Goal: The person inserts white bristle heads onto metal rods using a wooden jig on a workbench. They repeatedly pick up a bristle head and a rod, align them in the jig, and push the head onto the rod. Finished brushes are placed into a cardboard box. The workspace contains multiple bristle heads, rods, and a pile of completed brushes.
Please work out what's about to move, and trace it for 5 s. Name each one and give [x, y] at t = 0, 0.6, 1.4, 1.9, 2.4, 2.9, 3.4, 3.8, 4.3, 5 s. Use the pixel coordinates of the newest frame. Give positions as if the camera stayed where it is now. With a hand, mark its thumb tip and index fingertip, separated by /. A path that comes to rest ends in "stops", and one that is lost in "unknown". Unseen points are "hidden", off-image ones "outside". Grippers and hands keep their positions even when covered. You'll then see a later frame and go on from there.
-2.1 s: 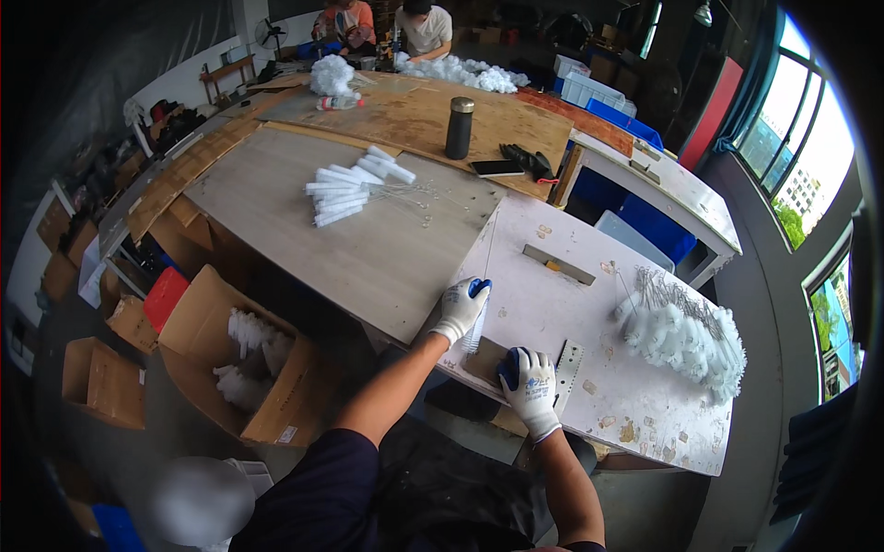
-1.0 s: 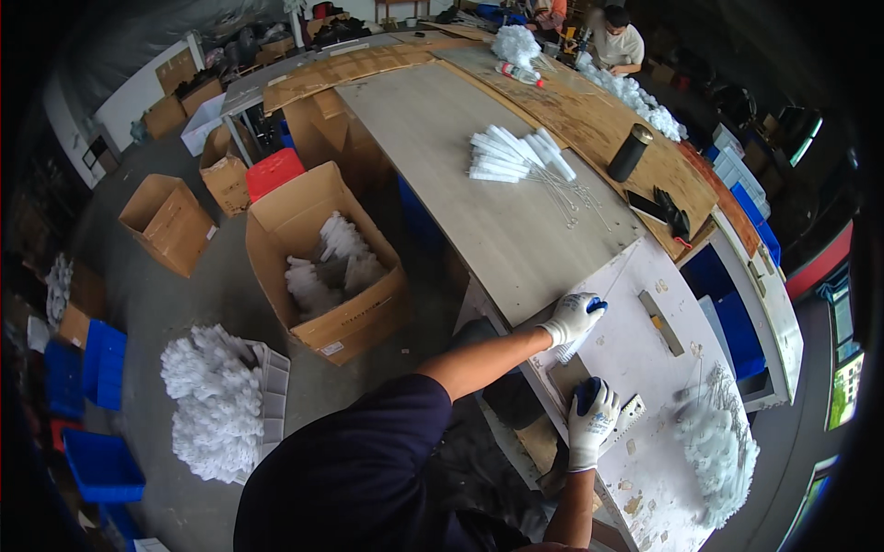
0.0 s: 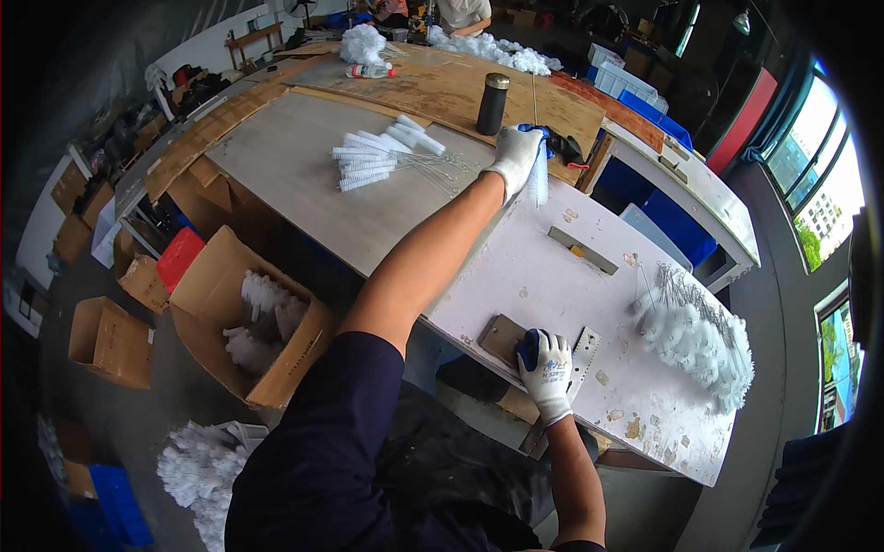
white bristle brush with wire handle: [539, 172] [518, 204] [497, 297] [499, 299] [532, 306] [540, 314] [540, 320] [547, 312] [550, 311] [533, 328]
left hand: [545, 133]/[546, 137] [527, 165]/[529, 170] [511, 260]/[505, 255] [512, 258]/[506, 253] [542, 271]/[553, 272] [556, 281]/[568, 283] [558, 286]/[568, 289] [560, 289]/[569, 290] [564, 295]/[569, 298] [550, 302]/[557, 293]
right hand: [522, 351]/[532, 335] [522, 351]/[534, 335] [522, 351]/[534, 334] [526, 352]/[538, 337] [531, 364]/[537, 348] [528, 366]/[538, 347] [529, 368]/[539, 351] [528, 366]/[544, 335] [531, 355]/[534, 338] [529, 354]/[531, 353]

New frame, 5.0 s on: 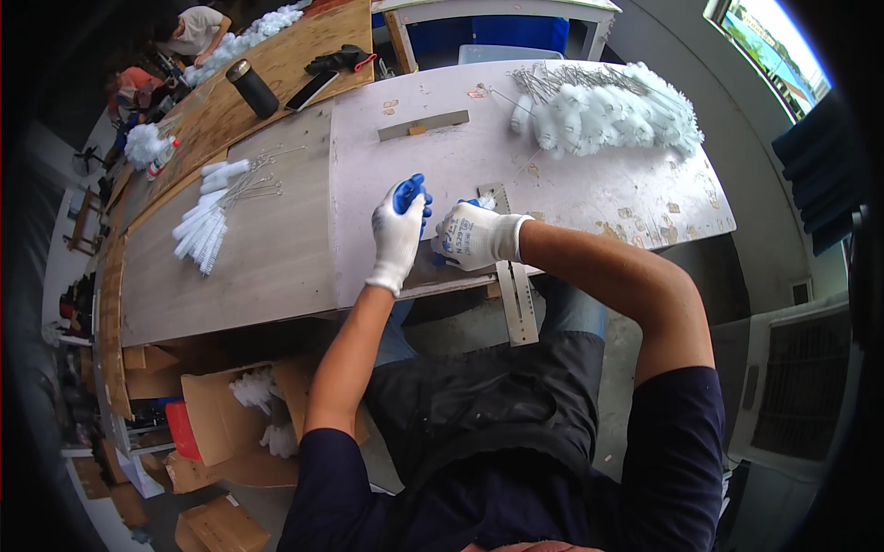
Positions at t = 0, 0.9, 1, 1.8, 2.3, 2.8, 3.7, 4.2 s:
white bristle brush with wire handle: [431, 230] [440, 287] [439, 288] [404, 284] [413, 248] [443, 235] [451, 183] hidden
left hand: [422, 197]/[424, 184] [434, 307]/[447, 320] [426, 309]/[439, 324] [385, 330]/[382, 309] [380, 212]/[383, 198] [434, 186]/[443, 189] [375, 230]/[368, 225] [373, 233]/[367, 229]
right hand: [451, 254]/[453, 250] [436, 261]/[458, 261] [433, 264]/[456, 262] [446, 278]/[459, 260] [452, 266]/[459, 252] [449, 269]/[460, 252] [460, 215]/[474, 209] [505, 195]/[500, 200]

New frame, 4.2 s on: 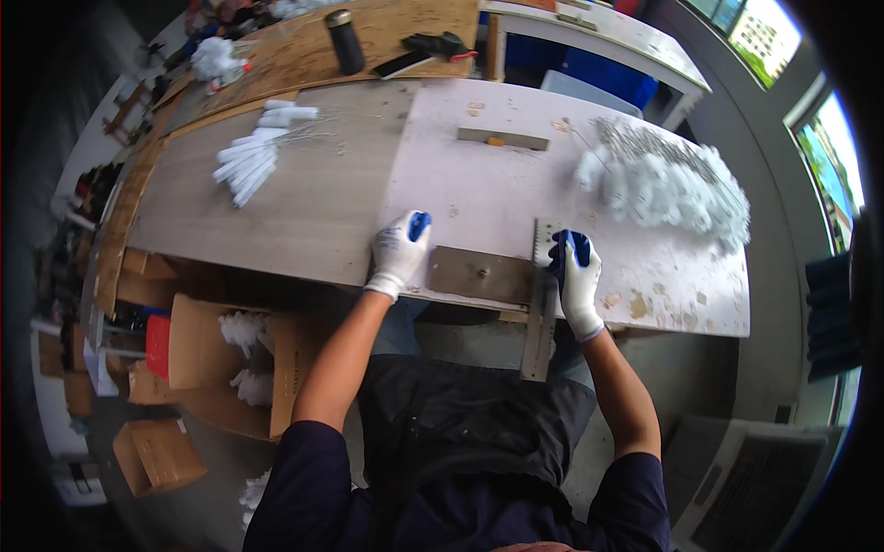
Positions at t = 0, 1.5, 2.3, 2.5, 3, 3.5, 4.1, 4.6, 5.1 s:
white bristle brush with wire handle: hidden hidden [443, 216] [471, 217] [496, 218] [494, 230] [503, 220] [517, 226] [470, 267]
left hand: [427, 224]/[421, 217] [282, 149]/[285, 141] [428, 164]/[438, 150] [462, 164]/[471, 152] [505, 172]/[508, 170] [501, 194]/[511, 190] [507, 199]/[516, 197] [527, 207]/[533, 207] [453, 256]/[460, 238]
right hand: [565, 237]/[558, 239] [490, 281]/[489, 256] [496, 270]/[499, 253] [497, 254]/[501, 256] [494, 242]/[503, 240] [503, 271]/[507, 243] [498, 272]/[490, 258] [490, 278]/[494, 266] [494, 281]/[499, 280]

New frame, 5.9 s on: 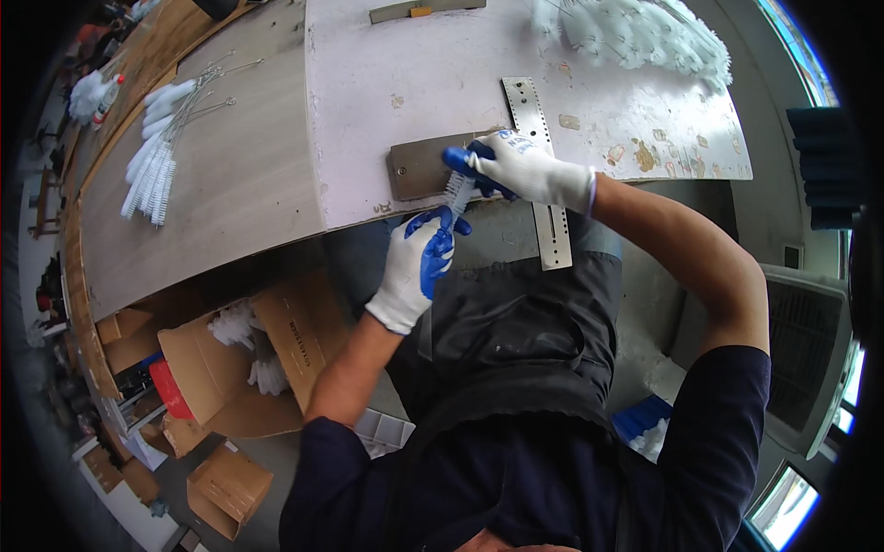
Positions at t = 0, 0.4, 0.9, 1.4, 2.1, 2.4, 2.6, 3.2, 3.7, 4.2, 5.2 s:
white bristle brush with wire handle: [457, 193] [443, 194] [404, 169] [451, 155] [434, 111] [559, 12] outside hidden hidden hidden hidden
white bristle brush with wire handle: hidden hidden hidden hidden hidden hidden hidden hidden hidden [161, 140] [439, 110]
left hand: [442, 217]/[460, 230] [427, 207]/[436, 216] [342, 173]/[340, 148] [454, 73]/[466, 68] [356, 90]/[372, 78] [385, 87]/[394, 78] [381, 89]/[389, 80] [395, 84]/[385, 73] [185, 160]/[177, 152] [161, 141]/[167, 132] [424, 60]/[436, 51]
right hand: [452, 160]/[481, 178] [483, 182]/[484, 157] [456, 179]/[476, 164] [467, 175]/[474, 165] [453, 154]/[469, 134] [550, 45]/[568, 56] [634, 10]/[652, 23] [525, 131]/[517, 114] [495, 190]/[480, 168] [489, 189]/[479, 163] [483, 139]/[481, 138]

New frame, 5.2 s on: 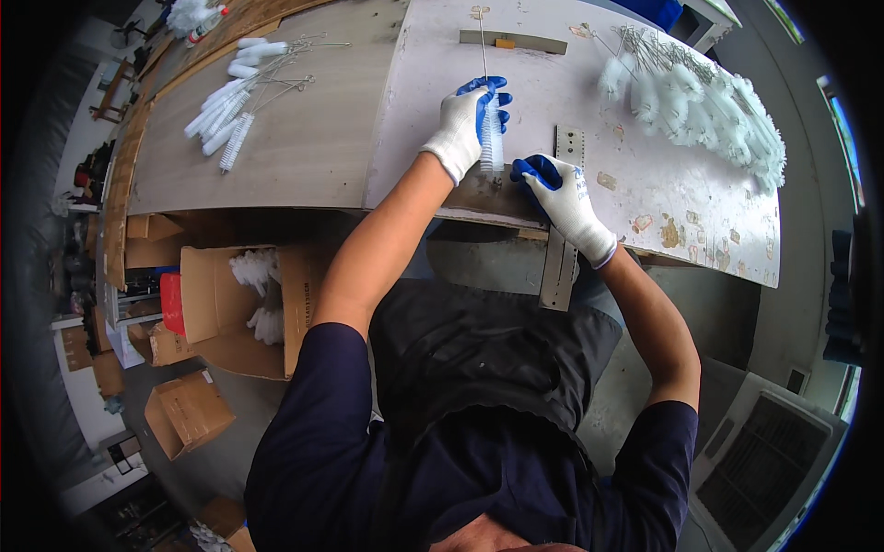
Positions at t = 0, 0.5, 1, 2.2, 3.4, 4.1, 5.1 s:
white bristle brush with wire handle: [492, 135] [499, 142] [502, 126] [498, 224] [457, 198] [482, 169] [509, 147]
left hand: [490, 87]/[504, 82] [501, 96]/[513, 91] [503, 98]/[514, 95] [507, 224]/[519, 224] [401, 233]/[406, 204] [458, 108]/[471, 97] [256, 130]/[246, 121]
right hand: [521, 172]/[521, 171] [545, 167]/[545, 166] [508, 195]/[493, 156] [504, 196]/[502, 193] [501, 206]/[518, 192] [509, 209]/[519, 188] [516, 195]/[528, 168]

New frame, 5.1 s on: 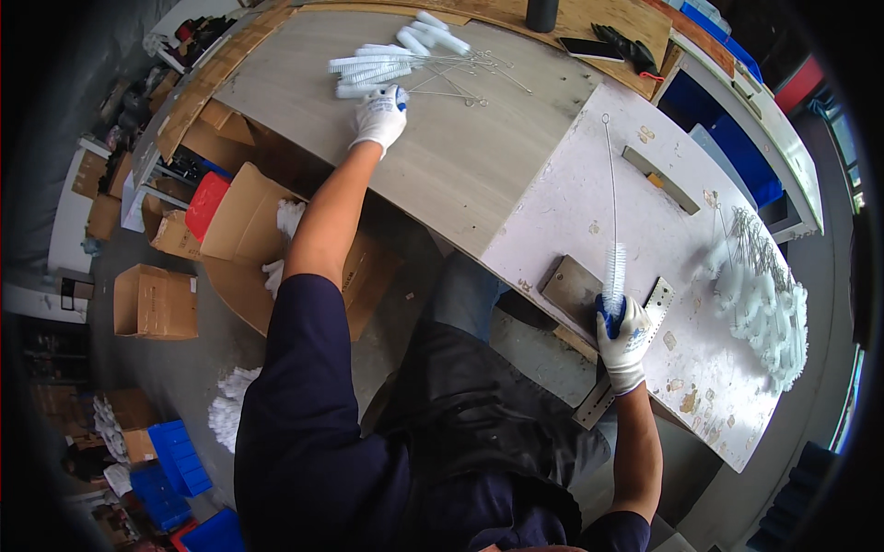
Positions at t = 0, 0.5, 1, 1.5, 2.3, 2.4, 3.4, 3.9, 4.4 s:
white bristle brush with wire handle: [615, 272] [610, 270] [728, 287] hidden hidden hidden hidden hidden hidden
white bristle brush with wire handle: [380, 97] [469, 144] [527, 201] [525, 202] [637, 258] [637, 259] [626, 261] [646, 274] [610, 316]
left hand: [400, 106]/[394, 90] [493, 123]/[491, 129] [533, 160]/[530, 147] [533, 156]/[535, 149] [640, 222]/[645, 229] [640, 223]/[645, 231] [630, 234]/[625, 233] [647, 253]/[644, 255] [602, 314]/[599, 298]
right hand: [597, 314]/[619, 298] [591, 306]/[611, 299] [708, 317]/[708, 316] [772, 334]/[764, 341] [622, 275]/[627, 278] [623, 275]/[629, 280] [603, 318]/[609, 281] [596, 306]/[605, 296] [619, 306]/[620, 304]

